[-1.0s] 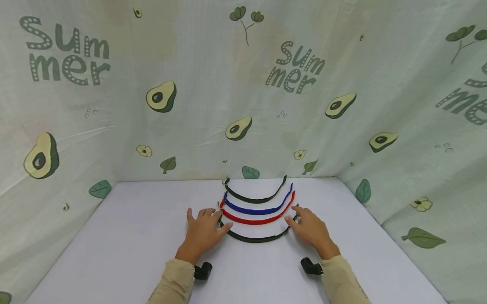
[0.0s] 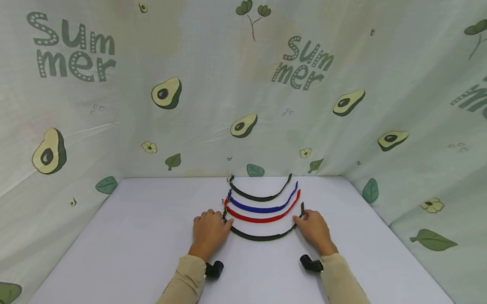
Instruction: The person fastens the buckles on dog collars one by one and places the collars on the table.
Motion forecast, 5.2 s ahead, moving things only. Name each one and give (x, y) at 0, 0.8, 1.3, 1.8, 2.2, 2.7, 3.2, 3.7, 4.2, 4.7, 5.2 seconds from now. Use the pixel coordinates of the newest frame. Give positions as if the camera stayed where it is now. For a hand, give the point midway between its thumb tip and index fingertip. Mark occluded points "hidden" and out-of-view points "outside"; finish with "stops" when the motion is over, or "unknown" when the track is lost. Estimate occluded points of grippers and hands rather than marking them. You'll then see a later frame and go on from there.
dark green dog collar: (262, 238) (261, 239) (262, 238) (263, 238) (265, 240) (266, 247) (264, 256) (264, 261) (262, 268) stops
left hand: (225, 224) (221, 227) (220, 221) (222, 216) (226, 210) (230, 205) (237, 208) (241, 209) (247, 211) (251, 214) (259, 217)
right hand: (302, 221) (304, 221) (306, 217) (307, 216) (306, 212) (299, 210) (293, 212) (284, 212) (267, 218) (264, 220) (265, 221)

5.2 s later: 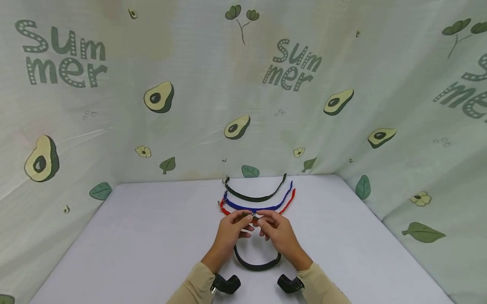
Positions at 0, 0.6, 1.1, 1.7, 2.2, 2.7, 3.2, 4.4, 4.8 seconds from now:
dark green dog collar: (258, 268) (259, 269) (257, 262) (255, 254) (256, 255) (259, 254) (256, 259) stops
left hand: (253, 217) (258, 219) (252, 214) (242, 208) (244, 207) (259, 220) stops
right hand: (259, 221) (257, 223) (260, 223) (262, 224) (265, 223) (271, 217) (270, 214) (277, 208) (275, 214)

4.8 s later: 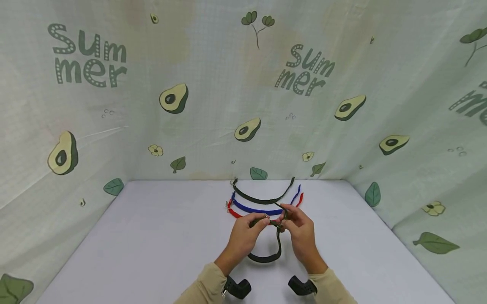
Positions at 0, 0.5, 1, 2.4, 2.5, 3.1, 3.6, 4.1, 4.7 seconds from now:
left hand: (270, 222) (271, 222) (271, 222) (268, 221) (268, 221) (267, 221) (266, 220) (255, 211) (267, 220)
right hand: (284, 216) (282, 220) (280, 222) (277, 220) (276, 220) (272, 222) (267, 223) (271, 224) (275, 220)

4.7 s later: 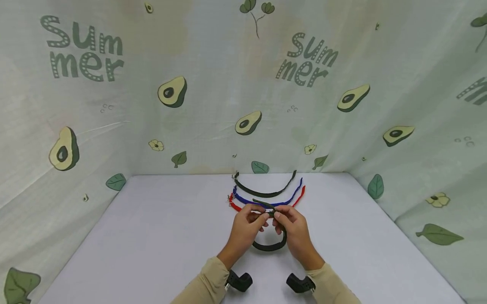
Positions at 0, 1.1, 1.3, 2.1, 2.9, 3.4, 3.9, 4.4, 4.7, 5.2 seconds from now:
dark green dog collar: (268, 247) (268, 254) (267, 257) (263, 256) stops

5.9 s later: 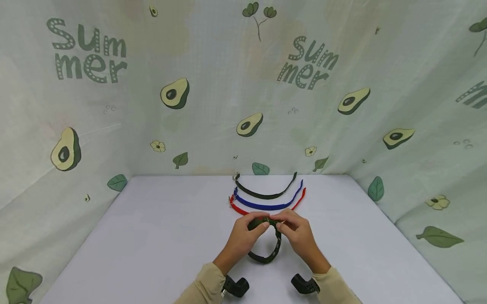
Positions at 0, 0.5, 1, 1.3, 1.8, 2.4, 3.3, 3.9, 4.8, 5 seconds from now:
dark green dog collar: (262, 259) (261, 256) (264, 261) (264, 266) (255, 264) (239, 255) (224, 252) (220, 249) (218, 251) (218, 253)
left hand: (270, 221) (264, 219) (264, 222) (259, 225) (248, 224) (231, 218) (212, 223) (206, 224) (202, 229) (201, 231)
right hand: (276, 223) (272, 224) (272, 224) (271, 225) (264, 228) (254, 233) (237, 232) (232, 231) stops

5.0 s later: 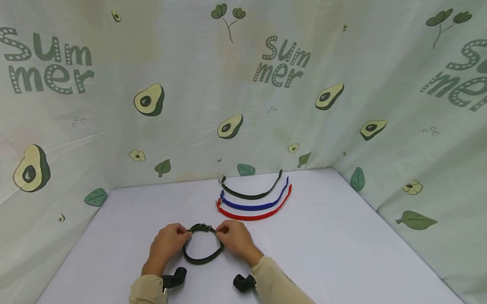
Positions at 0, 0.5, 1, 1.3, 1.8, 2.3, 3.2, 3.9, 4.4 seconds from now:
left hand: (187, 239) (182, 236) (184, 226) (200, 223) (227, 223) (235, 220) (239, 222) stops
right hand: (217, 237) (224, 232) (256, 214) (275, 210) (281, 210) (280, 210) (283, 213) (291, 215) (293, 215)

